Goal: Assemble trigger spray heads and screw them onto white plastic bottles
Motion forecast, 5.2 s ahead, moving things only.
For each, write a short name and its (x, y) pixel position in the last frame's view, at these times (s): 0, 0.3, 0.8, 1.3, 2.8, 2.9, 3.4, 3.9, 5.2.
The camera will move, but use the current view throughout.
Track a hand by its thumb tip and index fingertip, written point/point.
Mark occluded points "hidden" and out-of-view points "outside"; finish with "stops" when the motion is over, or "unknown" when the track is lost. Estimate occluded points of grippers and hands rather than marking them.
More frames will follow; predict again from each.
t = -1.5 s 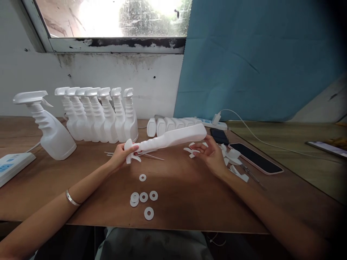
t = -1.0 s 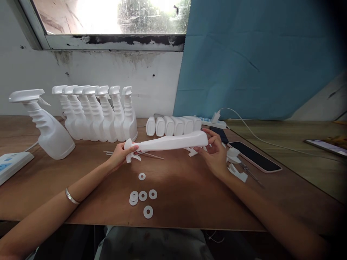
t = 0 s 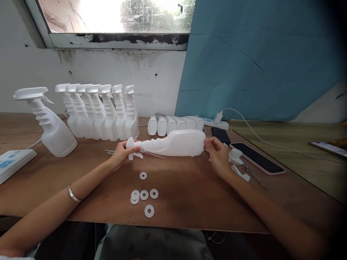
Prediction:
white plastic bottle: (178, 144) (176, 138) (178, 142) (181, 149) (176, 157) (175, 157) (168, 157) (169, 150) (66, 149)
white trigger spray head: (132, 148) (131, 148) (130, 148) (132, 151) (126, 142) (124, 140) (126, 143) (149, 98) (32, 101)
left hand: (140, 148)/(140, 143) (139, 145)/(138, 143) (139, 145)/(139, 145) (146, 157)/(144, 148) (133, 149)/(131, 154) (131, 147)/(131, 152) (163, 150)/(161, 113) (173, 106)/(167, 97) (78, 151)/(52, 142)
right hand: (205, 140)/(203, 143) (196, 147)/(199, 135) (193, 153)/(204, 143) (200, 144)/(201, 140) (191, 145)/(187, 148) (189, 147)/(184, 149) (193, 149)/(188, 150) (182, 153)/(175, 150) (171, 165)/(168, 158)

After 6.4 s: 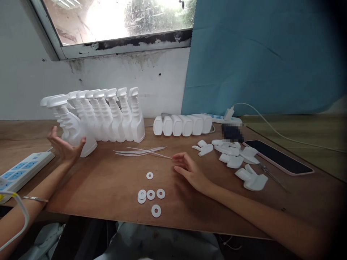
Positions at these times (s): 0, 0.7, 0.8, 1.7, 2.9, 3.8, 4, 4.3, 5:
white trigger spray head: (203, 148) (182, 154) (175, 157) (166, 174) (162, 172) (166, 172) (165, 173) (166, 173) (165, 170)
white ring washer: (150, 176) (149, 177) (148, 176) (159, 169) (161, 170) (163, 169) hidden hidden hidden
thin white dip tube: (153, 152) (153, 152) (153, 152) (153, 152) (153, 152) (153, 152) (153, 152) (147, 153) (172, 143)
left hand: (86, 138)/(58, 127) (149, 183)/(149, 176) (150, 180)/(148, 174) (166, 171)/(163, 167) (162, 179)/(160, 174) (162, 175)/(161, 172) (163, 179)/(163, 173) (166, 180)/(166, 175) (165, 180)/(158, 175)
right hand: (177, 166)/(175, 158) (184, 161)/(184, 162) (181, 165)/(182, 166) (169, 181)/(162, 171) (167, 177)/(161, 170) (171, 167)/(167, 164) (175, 158)/(171, 153) (169, 162)/(169, 163) (169, 154)/(170, 156)

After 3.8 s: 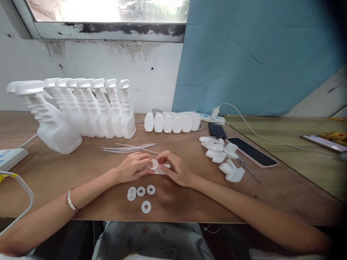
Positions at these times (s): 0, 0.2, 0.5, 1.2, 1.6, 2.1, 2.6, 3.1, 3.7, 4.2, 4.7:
white trigger spray head: (157, 168) (156, 169) (157, 169) (157, 166) (155, 167) (155, 166) (156, 167) (158, 153) (168, 146) (169, 146) (180, 142)
thin white dip tube: (141, 149) (141, 149) (137, 149) (164, 139) (177, 114) (156, 124) (135, 139) (108, 123) (121, 129) (111, 137) (140, 157)
white plastic bottle: (149, 122) (149, 122) (149, 122) (149, 122) (149, 122) (149, 122) (149, 122) (149, 122) (151, 121) (148, 124) (123, 125)
left hand: (153, 171)/(152, 168) (154, 174)/(153, 168) (156, 175)/(156, 171) (155, 176)/(149, 171) (156, 177)/(150, 171) (157, 176)/(153, 162) (158, 175)/(154, 160) (152, 158)/(144, 156) (148, 131)/(151, 114) (148, 132)/(147, 116) (121, 131)/(105, 115)
right hand: (162, 163)/(158, 159) (166, 154)/(162, 149) (159, 158)/(160, 158) (160, 150)/(161, 151) (158, 158)/(158, 160) (155, 160)/(156, 161) (155, 162)/(156, 166) (157, 161)/(156, 150) (168, 145)/(165, 143) (170, 143)/(163, 142) (182, 136)/(177, 138)

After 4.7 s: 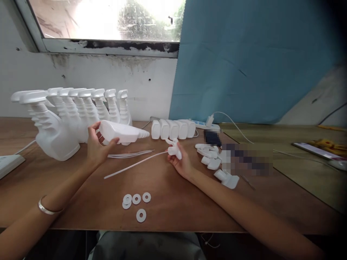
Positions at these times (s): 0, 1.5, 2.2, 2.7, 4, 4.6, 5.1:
white plastic bottle: (120, 133) (130, 145) stops
left hand: (118, 138)/(103, 123) (107, 136)/(114, 139) (107, 137)/(114, 138) (108, 137)/(116, 138) stops
right hand: (177, 143)/(172, 145) (163, 156)/(165, 150) (162, 156)/(168, 147) (166, 149)/(168, 148) (161, 158)/(169, 147) (165, 152)/(168, 148) (166, 150)/(170, 147)

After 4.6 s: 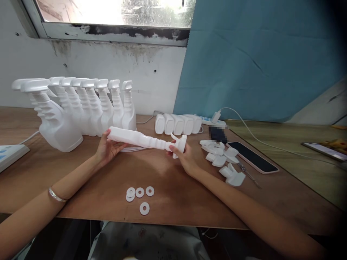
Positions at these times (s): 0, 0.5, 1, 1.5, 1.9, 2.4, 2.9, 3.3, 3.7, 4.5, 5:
white trigger spray head: (178, 146) (179, 146) (178, 146) (178, 145) (177, 147) (177, 145) (177, 145) (176, 146) (169, 151) (87, 94) (47, 94)
white plastic bottle: (133, 138) (134, 138) (134, 139) (134, 140) (134, 142) (132, 142) (132, 139) (132, 140) (117, 157) (81, 141) (67, 139)
left hand: (112, 131)/(120, 132) (113, 130)/(121, 131) (113, 133)/(122, 132) (119, 138)/(125, 132) (123, 146)/(125, 135) (121, 139)/(124, 133) (121, 141)/(124, 132) (119, 135)/(122, 133) (152, 159)/(160, 144) (92, 116)/(86, 111) (61, 110)/(61, 107)
right hand: (170, 147)/(173, 143) (171, 145)/(175, 142) (173, 143)/(174, 143) (171, 143)/(170, 144) (172, 143)/(170, 146) (168, 151)/(169, 146) (170, 147)/(169, 146) (168, 147)/(168, 147) (161, 154)/(161, 154) (168, 147)/(161, 160) (163, 152)/(159, 163)

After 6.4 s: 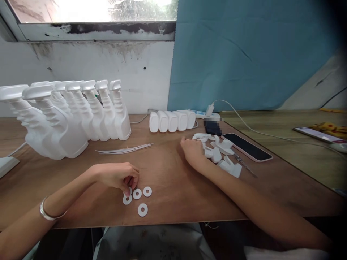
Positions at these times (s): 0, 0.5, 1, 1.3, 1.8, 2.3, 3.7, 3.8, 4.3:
white ring washer: (128, 192) (132, 177) (136, 175) (139, 162) (144, 167) (146, 169) (146, 170) (148, 173) (149, 174)
white trigger spray head: (202, 146) (160, 148) (149, 156) (140, 168) (139, 170) (141, 172) (139, 174) (141, 176) (143, 177)
thin white dip tube: hidden (126, 150) (126, 150) (126, 150) (126, 150) (126, 150) (126, 150) (126, 150) (131, 158)
left hand: (132, 197)/(132, 190) (131, 186)/(131, 178) (138, 178)/(133, 173) (143, 164)/(136, 161) (146, 162)/(143, 161) (145, 177)/(143, 173) (148, 178)/(146, 171) (151, 182)/(149, 174) (149, 183)/(150, 176)
right hand: (189, 145)/(184, 144) (166, 150)/(163, 144) (158, 159)/(161, 153) (150, 171)/(151, 164) (148, 173)/(150, 168) (148, 182)/(147, 171) (151, 160)/(148, 149) (149, 162)/(146, 147) (152, 154)/(152, 154)

